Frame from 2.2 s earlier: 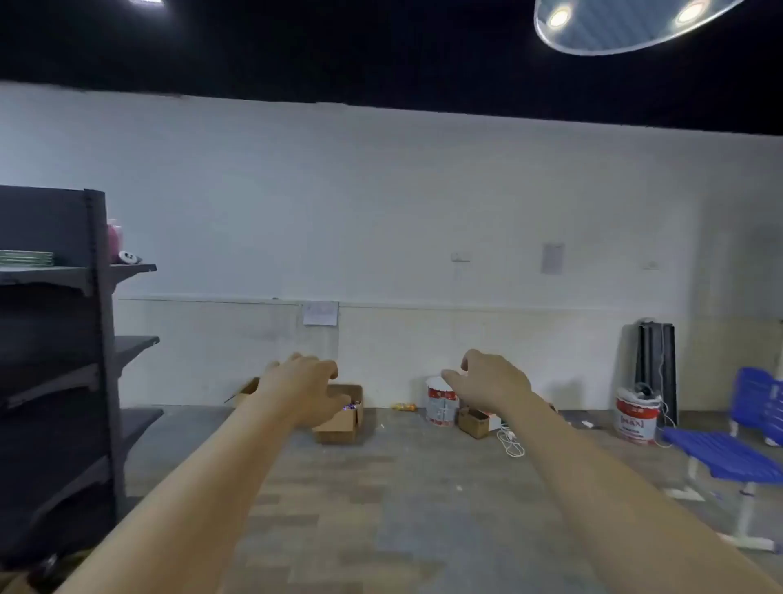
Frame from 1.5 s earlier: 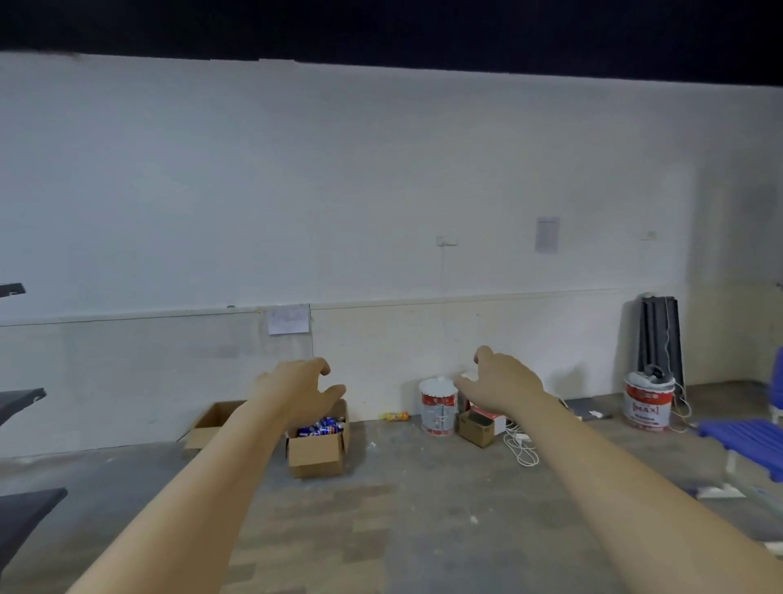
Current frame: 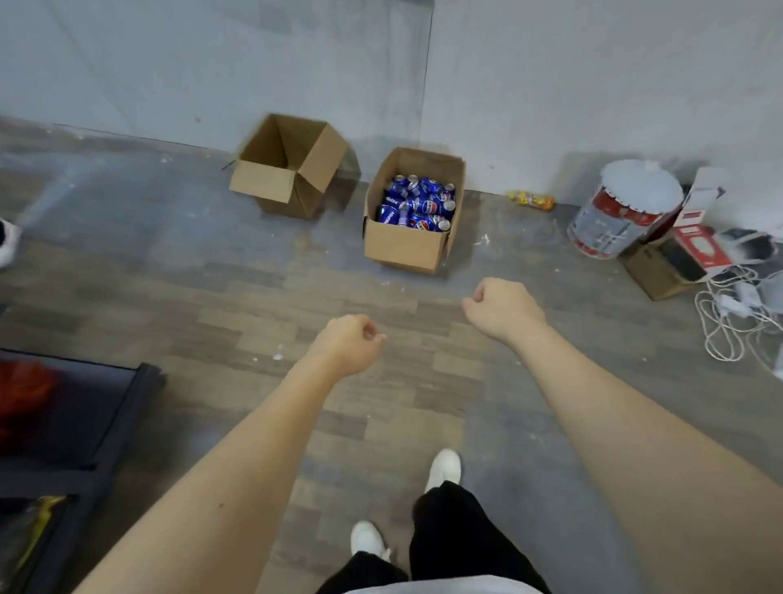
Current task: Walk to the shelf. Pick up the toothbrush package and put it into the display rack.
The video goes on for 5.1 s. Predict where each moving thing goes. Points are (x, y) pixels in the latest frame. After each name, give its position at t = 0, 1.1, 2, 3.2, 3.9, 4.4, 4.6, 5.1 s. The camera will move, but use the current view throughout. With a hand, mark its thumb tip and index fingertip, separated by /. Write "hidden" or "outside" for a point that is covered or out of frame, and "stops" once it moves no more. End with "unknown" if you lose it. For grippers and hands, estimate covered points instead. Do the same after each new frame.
left hand: (383, 333)/(373, 336) (249, 185)/(247, 198) (55, 92)/(49, 107) outside outside outside outside outside
right hand: (472, 296)/(477, 298) (279, 149)/(284, 151) (74, 81)/(81, 88) outside outside outside outside outside

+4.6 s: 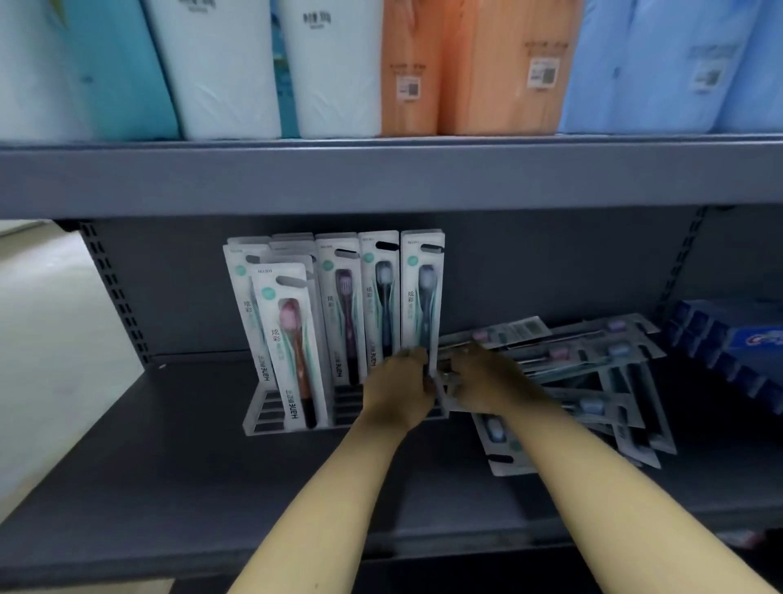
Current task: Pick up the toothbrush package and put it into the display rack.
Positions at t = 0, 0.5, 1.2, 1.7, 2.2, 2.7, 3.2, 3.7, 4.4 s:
blue toothbrush package: (557, 404) (555, 393) (553, 383) (565, 324) (526, 293) (438, 283) (462, 290) (500, 296) (458, 300)
pink toothbrush package: (538, 359) (538, 359) (538, 359) (549, 380) (559, 398) (555, 388) (569, 334) (533, 291) (493, 289)
left hand: (425, 369)/(424, 359) (445, 375)/(445, 354) (495, 410)/(488, 374) (514, 386)/(492, 331) (464, 353)/(452, 332) (417, 347)/(395, 328) (471, 346)/(441, 336) (511, 353)/(504, 336) (472, 372)/(464, 343)
right hand: (458, 383)/(452, 374) (499, 401)/(496, 378) (535, 380)/(546, 388) (555, 331)/(580, 333) (500, 352)/(542, 349) (468, 383)/(479, 351) (509, 349)/(502, 313) (522, 358)/(500, 334) (485, 313)/(490, 302)

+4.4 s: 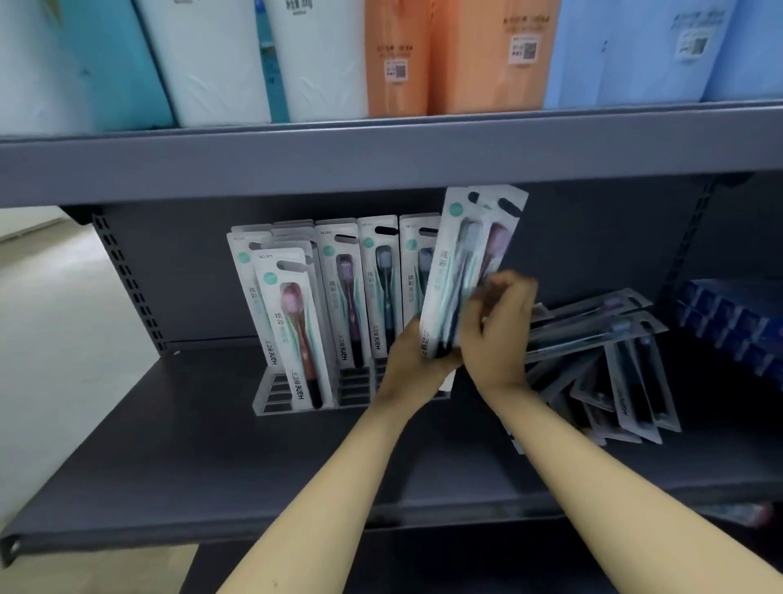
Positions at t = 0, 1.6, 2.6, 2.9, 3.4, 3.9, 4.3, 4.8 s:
blue toothbrush package: (455, 282) (365, 283) (348, 287) (375, 287) (444, 326) (397, 311) (405, 312) (373, 299)
pink toothbrush package: (488, 269) (396, 270) (378, 272) (406, 273) (478, 311) (431, 290) (440, 294) (402, 285)
pink toothbrush package: hidden hidden (515, 307) (549, 303) (502, 318) (454, 321) (460, 328) (455, 309)
green toothbrush package: hidden hidden (586, 272) (614, 234) (534, 252) (522, 262) (531, 261) (542, 287)
left hand: (469, 352)/(461, 324) (401, 335)/(387, 337) (394, 338)/(388, 326) (419, 340)/(413, 329) (476, 379)/(470, 354) (425, 360)/(426, 333) (433, 365)/(434, 342) (415, 344)/(411, 327)
right hand: (481, 294)/(486, 283) (480, 319)/(479, 312) (556, 280)/(540, 308) (594, 279)/(591, 284) (516, 282)/(503, 297) (490, 286)/(475, 282) (504, 282)/(486, 287) (532, 289)/(532, 285)

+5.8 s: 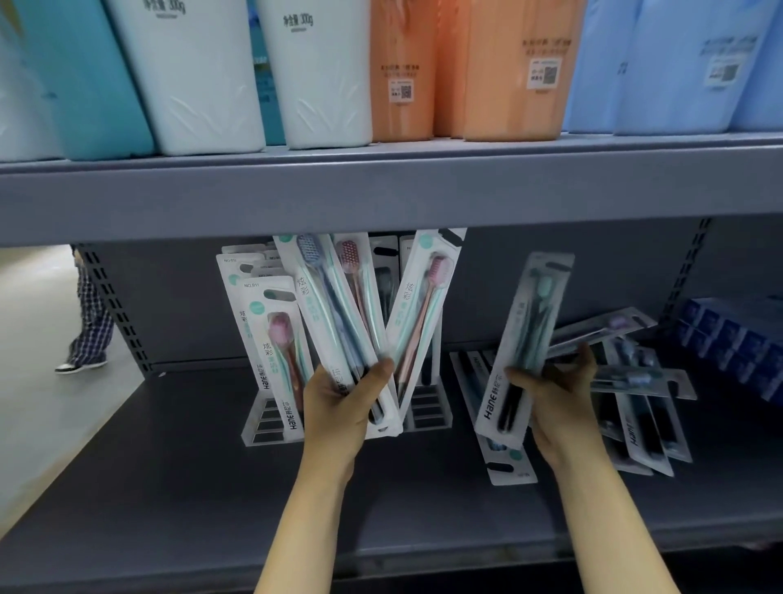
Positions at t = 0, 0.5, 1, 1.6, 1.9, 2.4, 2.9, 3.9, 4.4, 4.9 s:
blue toothbrush package: (333, 316) (322, 316) (318, 309) (311, 305) (308, 308) (322, 306) (354, 307) (337, 307) (355, 308) (368, 313)
pink toothbrush package: (363, 306) (353, 304) (349, 293) (342, 289) (335, 289) (350, 289) (382, 292) (371, 299) (386, 301) (402, 310)
pink toothbrush package: (421, 316) (411, 316) (403, 307) (395, 296) (380, 296) (400, 293) (435, 300) (430, 325) (430, 324) (427, 254)
green toothbrush package: (524, 349) (519, 302) (448, 314) (436, 318) (433, 318) (428, 318) hidden hidden hidden hidden
left hand: (389, 358)/(387, 353) (377, 361)/(369, 342) (373, 349)/(365, 332) (371, 333)/(365, 319) (366, 325)/(357, 311) (380, 333)/(373, 320) (410, 342)/(404, 317) (388, 350)/(381, 344) (401, 354)/(397, 343) (413, 365)/(409, 353)
right hand: (509, 371)/(556, 334) (491, 329)/(496, 322) (431, 347)/(442, 344) (424, 349)/(428, 341) (424, 344)/(437, 341) (422, 346)/(438, 344) (422, 338)/(418, 326) (426, 355)/(429, 350) (428, 352)/(432, 352) (453, 328)/(456, 323)

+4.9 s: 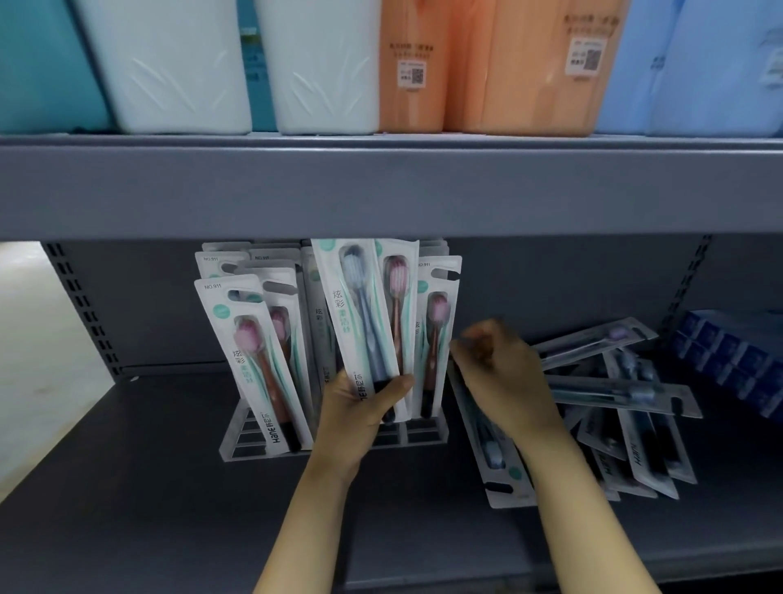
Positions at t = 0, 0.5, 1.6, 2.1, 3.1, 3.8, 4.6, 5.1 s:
blue toothbrush package: (362, 321) (385, 328) (331, 320) (364, 315) (372, 318) (364, 314) (364, 318) (370, 318)
pink toothbrush package: (399, 318) (428, 329) (432, 348) (434, 350) (430, 351) (429, 348) (426, 322) (438, 331)
left hand: (410, 379)/(405, 365) (422, 396)/(419, 372) (384, 375)/(376, 371) (408, 368)/(401, 351) (410, 374)/(400, 353) (405, 368)/(394, 353) (401, 382)/(395, 373) (408, 380)/(403, 365)
right hand: (453, 339)/(457, 334) (418, 359)/(420, 361) (430, 373)/(431, 372) (456, 368)/(453, 353) (446, 364)/(429, 365) (446, 376)/(435, 375) (443, 364)/(442, 376) (447, 370)/(437, 372)

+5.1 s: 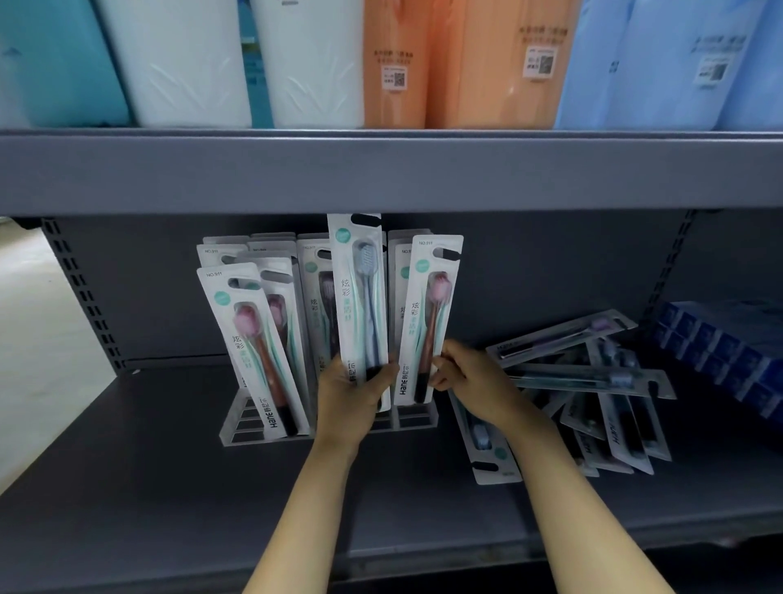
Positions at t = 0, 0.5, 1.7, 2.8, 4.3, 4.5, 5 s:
blue toothbrush package: (362, 306) (355, 309) (344, 308) (400, 316) (427, 328) (425, 327) (422, 343)
left hand: (398, 365)/(394, 350) (401, 365)/(392, 359) (395, 366)/(386, 367) (431, 384)/(427, 354) (403, 397)/(410, 396) (400, 398)/(405, 396) (400, 409)/(400, 407)
right hand: (436, 356)/(427, 359) (435, 356)/(424, 357) (438, 358)/(435, 361) (411, 377)/(409, 364) (442, 357)/(442, 369) (439, 360)/(442, 372) (445, 374)/(440, 375)

